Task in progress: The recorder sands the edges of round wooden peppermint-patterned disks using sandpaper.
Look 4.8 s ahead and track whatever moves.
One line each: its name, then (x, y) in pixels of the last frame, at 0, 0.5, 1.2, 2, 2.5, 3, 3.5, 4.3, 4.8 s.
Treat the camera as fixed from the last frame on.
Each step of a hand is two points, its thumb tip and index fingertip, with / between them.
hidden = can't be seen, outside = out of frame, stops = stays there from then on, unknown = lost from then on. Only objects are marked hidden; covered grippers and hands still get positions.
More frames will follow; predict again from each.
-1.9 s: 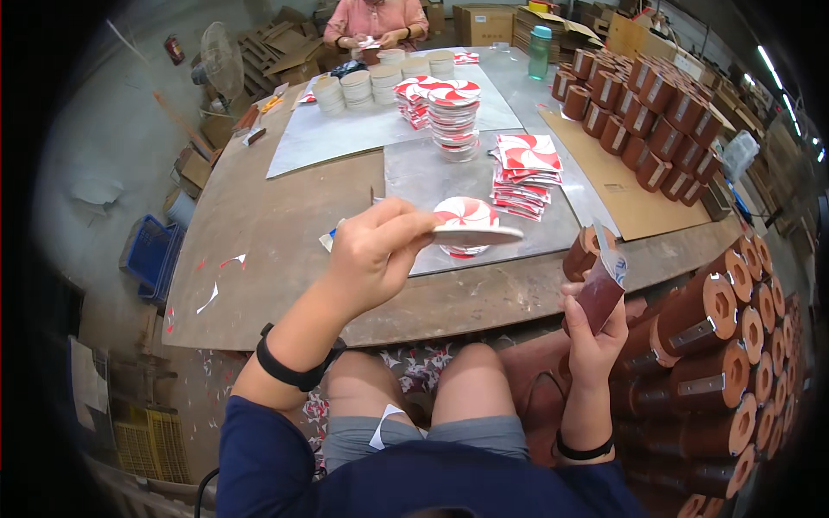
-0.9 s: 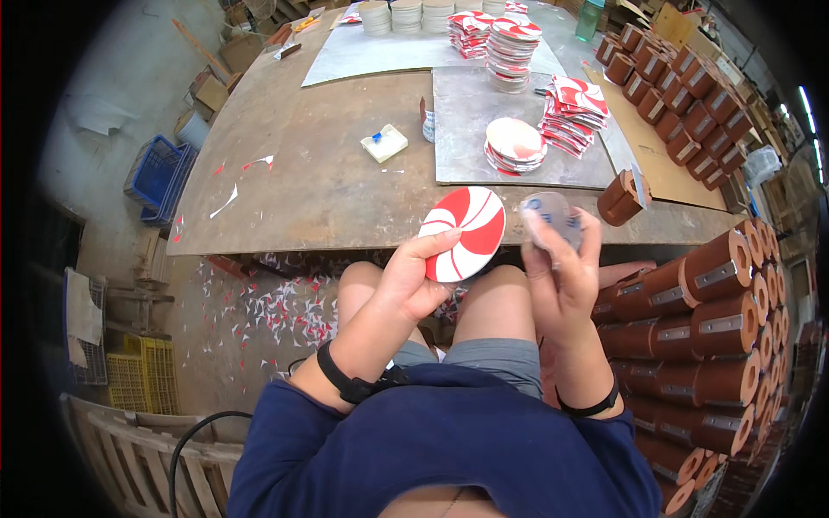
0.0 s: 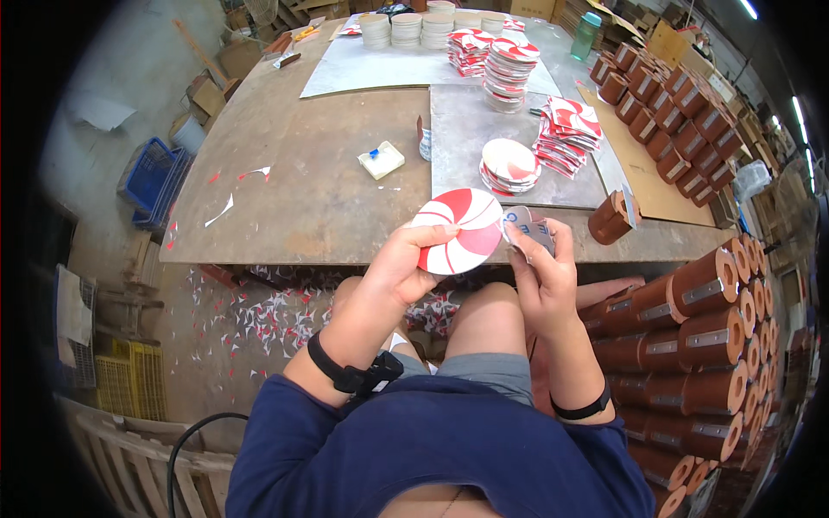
red and white peppermint disk: (459, 231) (456, 208) (460, 196) (465, 197) (456, 198) (461, 178) (486, 71) (502, 50) (513, 48)
folded piece of sandpaper: (527, 231) (542, 221) (524, 215) (508, 234) (526, 224) (543, 217) (538, 216) stops
left hand: (453, 228)/(464, 212) (449, 207)/(461, 191) (442, 190)/(459, 176) (448, 194)/(458, 180) (441, 196)/(453, 181) (442, 173)/(453, 163) (475, 75)/(478, 69) (492, 46)/(477, 40) (495, 197)/(510, 145)
right hand: (520, 256)/(514, 229) (532, 245)/(529, 215) (509, 240)/(506, 203) (513, 250)/(503, 220) (524, 248)/(515, 218) (533, 236)/(534, 213) (533, 231)/(536, 217) (523, 233)/(526, 215) (524, 229)/(528, 211)

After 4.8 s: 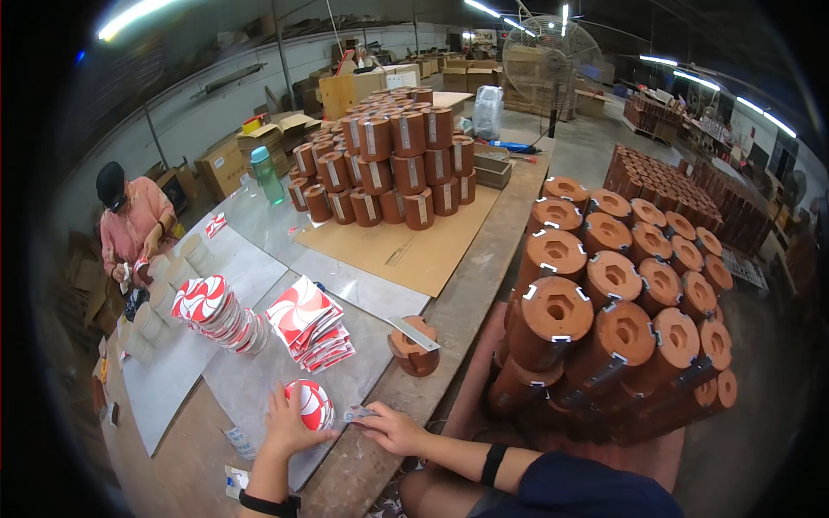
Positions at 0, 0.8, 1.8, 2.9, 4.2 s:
red and white peppermint disk: (308, 404) (308, 416) outside outside outside
folded piece of sandpaper: (359, 414) (365, 395) outside outside outside
left hand: (324, 434)/(286, 384) (337, 440)/(283, 387) outside outside outside
right hand: (368, 434)/(354, 420) (355, 409)/(353, 396) outside/(329, 509) outside outside

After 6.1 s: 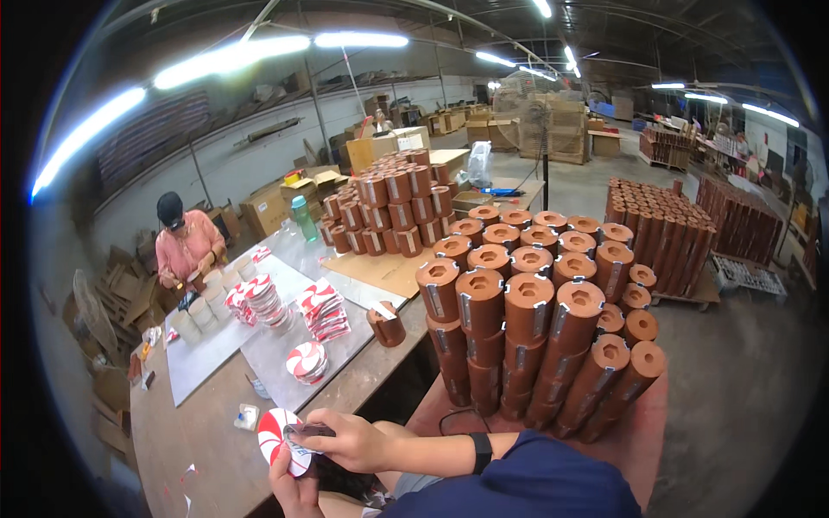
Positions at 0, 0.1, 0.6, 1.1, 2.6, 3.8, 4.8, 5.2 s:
folded piece of sandpaper: (308, 436) (316, 431) (326, 418) (313, 427) (308, 408) (330, 414) (330, 420) (337, 421)
right hand: (327, 444)/(298, 432) (330, 442)/(303, 433) (338, 431)/(315, 421) (325, 436)/(299, 427) (310, 428)/(294, 401) (338, 428)/(321, 421) (347, 432)/(320, 428) (351, 429)/(329, 425)

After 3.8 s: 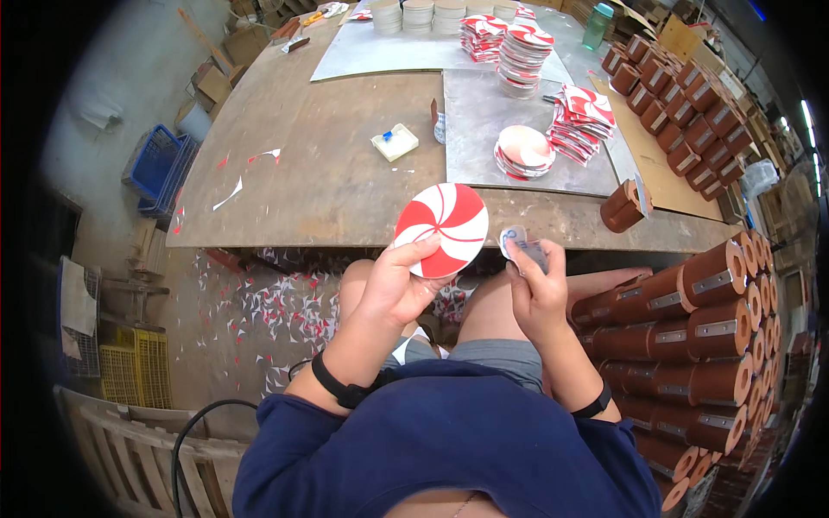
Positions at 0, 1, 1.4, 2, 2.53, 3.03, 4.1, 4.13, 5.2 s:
red and white peppermint disk: (440, 229) (444, 240) (444, 242) (453, 252) (445, 235) (442, 238) (445, 241) stops
folded piece of sandpaper: (522, 249) (515, 254) (514, 255) (531, 243) (492, 260) (514, 250) (508, 252) (510, 249) (502, 261)
left hand: (433, 238)/(448, 217) (443, 253)/(447, 229) (438, 251)/(446, 228) (448, 262)/(456, 233) (443, 240)/(453, 224) stops
right hand: (513, 268)/(507, 247) (514, 279)/(499, 256) (515, 275)/(504, 253) (510, 268)/(517, 240) (496, 279)/(482, 252) (513, 274)/(498, 254) (499, 274)/(491, 250) (501, 272)/(494, 250) (493, 276)/(488, 256)

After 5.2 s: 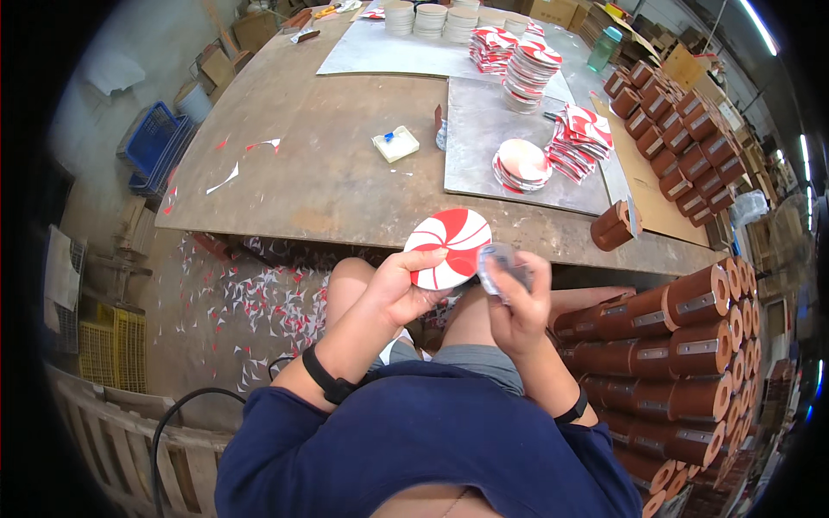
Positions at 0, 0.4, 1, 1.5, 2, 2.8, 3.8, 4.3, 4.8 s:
red and white peppermint disk: (447, 247) (446, 245) (450, 240) (450, 228) (444, 221) (455, 218) (464, 206) stops
folded piece of sandpaper: (503, 269) (508, 247) (520, 235) (522, 236) (507, 259) (526, 231) (511, 248) (503, 256) (478, 277)
left hand: (442, 248)/(455, 235) (441, 249)/(455, 234) (446, 241)/(461, 226) (445, 230)/(462, 216) (445, 226)/(453, 204) (454, 223)/(461, 199) (454, 205)/(476, 190) (447, 201)/(468, 190) (448, 200)/(470, 191)
right hand: (491, 283)/(490, 263) (490, 269)/(494, 242) (505, 260)/(508, 234) (500, 268)/(500, 241) (494, 286)/(489, 262) (507, 255)/(513, 226) (512, 270)/(504, 240) (499, 274)/(495, 257) (486, 287)/(480, 273)

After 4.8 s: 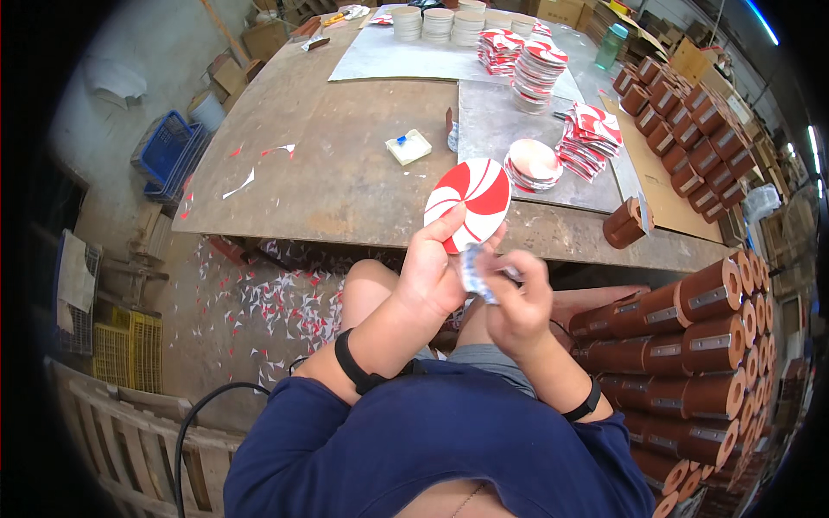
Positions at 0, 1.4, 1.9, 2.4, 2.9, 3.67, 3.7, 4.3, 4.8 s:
red and white peppermint disk: (466, 203) (465, 199) (482, 239) (468, 218) (459, 213) (468, 214) (471, 216) (467, 223) (467, 222)
folded piece of sandpaper: (484, 273) (491, 266) (567, 220) (559, 222) (486, 288) (486, 286) (487, 289) (544, 226) (510, 269)
left hand: (453, 199)/(475, 190) (456, 199)/(474, 189) (476, 244)/(484, 215) (455, 209)/(471, 198) (446, 205)/(463, 196) (452, 209)/(470, 196) (456, 211)/(470, 196) (467, 224)/(468, 200) (460, 221)/(471, 204)
right hand: (493, 283)/(486, 270) (494, 287)/(489, 274) (542, 246)/(555, 205) (540, 248)/(545, 210) (494, 298)/(480, 275) (491, 297)/(480, 275) (499, 295)/(490, 271) (523, 244)/(532, 221) (523, 267)/(521, 248)

